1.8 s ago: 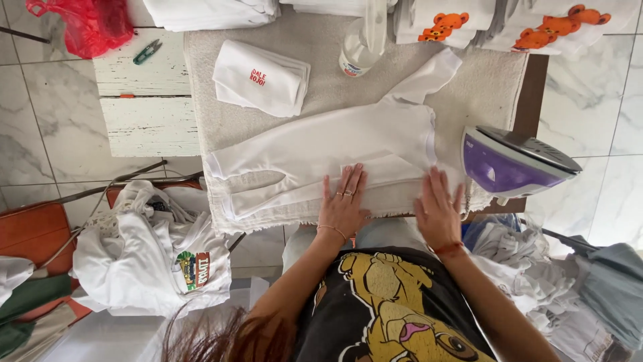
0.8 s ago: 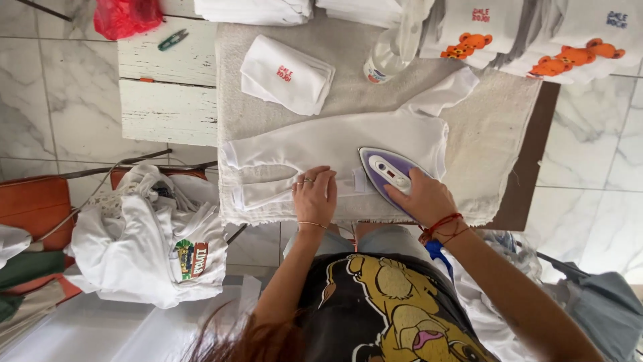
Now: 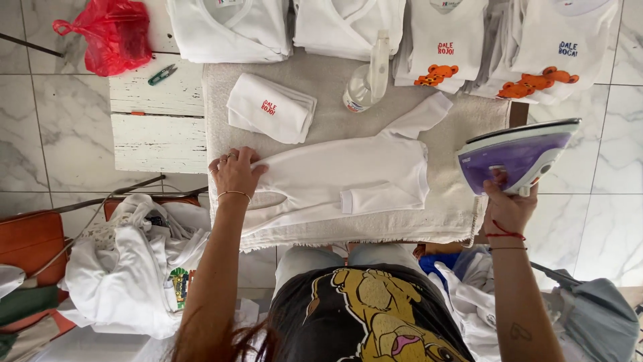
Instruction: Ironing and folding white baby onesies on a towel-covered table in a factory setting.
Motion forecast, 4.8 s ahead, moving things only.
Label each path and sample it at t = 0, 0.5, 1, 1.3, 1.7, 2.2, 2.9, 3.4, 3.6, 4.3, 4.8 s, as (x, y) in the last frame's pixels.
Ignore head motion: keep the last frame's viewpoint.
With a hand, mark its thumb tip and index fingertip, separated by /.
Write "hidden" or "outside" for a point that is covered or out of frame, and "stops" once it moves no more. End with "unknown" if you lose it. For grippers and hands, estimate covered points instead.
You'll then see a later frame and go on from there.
purple and white steam iron: (512, 158) (496, 185) stops
white baby onesie with bear print: (337, 176) (334, 179) (329, 185) (331, 186) (331, 188) (329, 190) (323, 191) (319, 195) (313, 202) (310, 202) (331, 192)
left hand: (264, 168)/(253, 162) (253, 175)/(249, 165) (245, 180)/(250, 182) (244, 183)/(251, 186) (287, 192)/(296, 183) (395, 210)/(391, 196) (360, 190)/(359, 162) (231, 246)/(212, 221) (238, 244)/(217, 219) (238, 219)/(229, 222) (346, 208)/(346, 214)
right hand: (486, 185)/(518, 164) (419, 187)/(428, 182) (419, 167)/(420, 165) (419, 186)/(416, 179) (412, 198)/(414, 191) (420, 185)/(398, 178) (364, 171)/(364, 152) (235, 194)/(227, 164) (234, 200)/(224, 181) (221, 196)/(219, 193) (341, 183)/(338, 187)

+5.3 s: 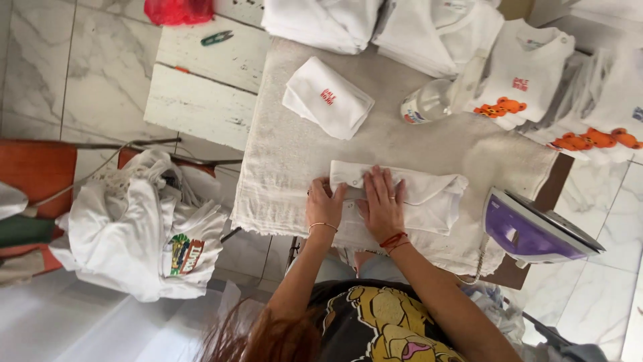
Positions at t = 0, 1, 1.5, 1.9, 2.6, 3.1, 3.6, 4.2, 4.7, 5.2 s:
white baby onesie with bear print: (399, 198) (427, 183) (404, 187) (402, 189) (541, 69) (526, 81) stops
white footed baby onesie: (116, 231) (116, 231) (116, 231) (116, 231) (116, 231) (116, 231) (137, 242) (74, 263) (221, 252) (323, 214)
left hand: (347, 187)/(329, 184) (441, 201)/(445, 202) (389, 187)/(376, 178) (391, 183)/(373, 174) (522, 112)/(525, 61) (216, 228)/(220, 222) (176, 275)/(181, 263) (79, 299)/(77, 298) (229, 307)/(233, 301) (220, 214)/(220, 202)
right hand: (359, 197)/(366, 173) (505, 187)/(454, 175) (427, 187)/(436, 189) (417, 181)/(435, 188) (559, 48)/(576, 55) unknown

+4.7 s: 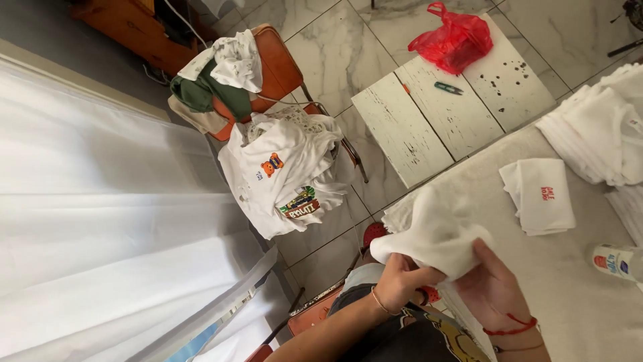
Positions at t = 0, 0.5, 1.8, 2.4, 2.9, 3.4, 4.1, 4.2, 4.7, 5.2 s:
purple and white steam iron: outside outside outside (497, 297) (468, 253) outside outside outside outside outside
white footed baby onesie: (434, 229) (536, 269) (481, 265) (486, 253) (498, 255) (481, 261) (488, 266) (489, 267) (505, 272) (491, 276)
left hand: (441, 271)/(440, 269) (468, 207)/(462, 198) (469, 210)/(459, 194) (467, 196)/(456, 194) (468, 196)/(457, 194) (462, 196)/(461, 185) (608, 320)/(611, 308) (612, 342)/(620, 338) (521, 322)/(529, 322) (401, 267)/(389, 250)
right hand: (481, 240)/(461, 224) outside outside (479, 305)/(502, 303) (452, 260)/(477, 268) outside outside outside outside outside

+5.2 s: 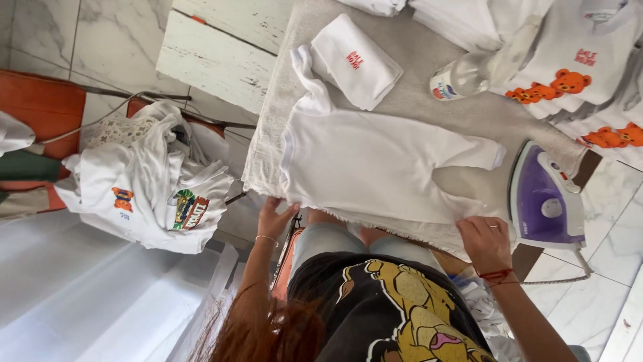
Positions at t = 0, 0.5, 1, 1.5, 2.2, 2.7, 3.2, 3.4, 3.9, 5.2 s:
white footed baby onesie: (372, 164) (366, 157) (371, 148) (369, 151) (370, 150) (376, 150) (380, 155) (382, 163) (382, 167) (376, 168)
left hand: (299, 208)/(283, 197) (292, 202)/(278, 196) (308, 179)/(303, 160) (301, 189)/(291, 153) (309, 182)/(323, 159) (309, 119)/(296, 100) (314, 104)/(309, 90) (299, 131)/(308, 121) (323, 143)/(318, 138) (321, 129)/(316, 128)
right hand: (454, 223)/(458, 223) (460, 204)/(460, 204) (448, 190)/(451, 192) (333, 170)/(337, 167) (362, 174)/(361, 157) (468, 145)/(472, 131) (488, 148)/(487, 143) (478, 164)/(474, 158) (423, 164)/(424, 165) (374, 153)/(379, 153)

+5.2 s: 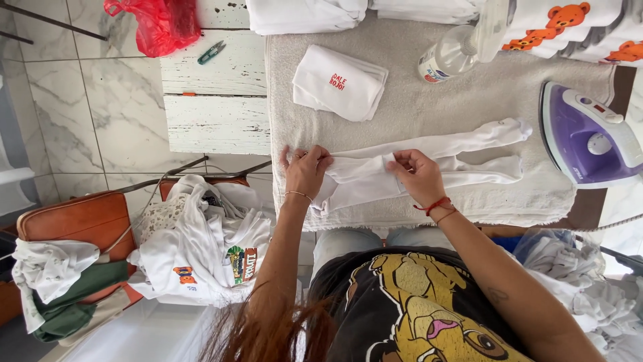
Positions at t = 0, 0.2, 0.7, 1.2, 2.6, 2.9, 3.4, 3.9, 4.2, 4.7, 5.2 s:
purple and white steam iron: (590, 137) (590, 137) (590, 137) (590, 137) (590, 137) (590, 137) (590, 137) (579, 164) (387, 180) (365, 169) (393, 172)
left hand: (331, 157)/(325, 157) (330, 155)/(322, 157) (337, 148)/(325, 155) (325, 151)/(320, 154) (352, 169)/(331, 145) (357, 166)/(329, 146) (416, 172)/(413, 149) (317, 157)/(312, 157) (318, 153)/(310, 155) (313, 149)/(305, 153) (310, 152)/(303, 156)
right hand: (388, 162)/(394, 160) (383, 160)/(385, 159) (393, 164)/(397, 152) (390, 160)/(389, 156) (398, 174)/(396, 159) (401, 165)/(413, 136) (578, 147)/(622, 126) (572, 162)/(587, 134) (375, 192)/(371, 166) (357, 183)/(350, 156) (380, 183)/(377, 155)

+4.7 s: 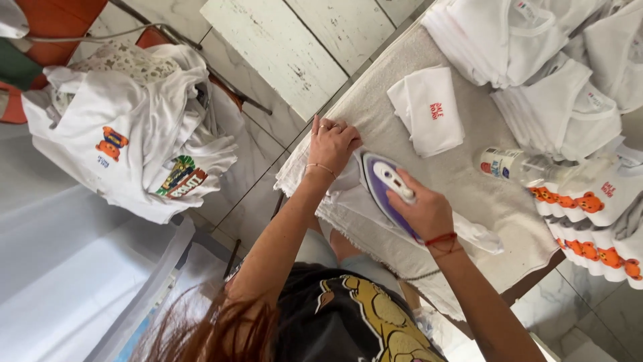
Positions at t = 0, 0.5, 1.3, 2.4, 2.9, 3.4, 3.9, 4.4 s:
purple and white steam iron: (394, 196) (415, 216) (524, 296) (530, 290) stops
white footed baby onesie: (374, 206) (374, 206) (381, 199) (359, 180) (363, 179) (370, 192) (386, 207) (383, 206)
left hand: (361, 146)/(353, 143) (361, 147)/(353, 145) (363, 181)/(363, 177) (385, 232)/(385, 207) (415, 207)/(426, 190) (357, 172)/(336, 162) (420, 217)/(403, 204) (436, 207)/(441, 198)
right hand: (389, 204)/(400, 179) (408, 218)/(420, 195) (543, 287)/(557, 283) (434, 207)/(431, 212) (416, 223)/(428, 201) (384, 214)/(390, 192) (406, 230)/(407, 214) (429, 239)/(434, 236)

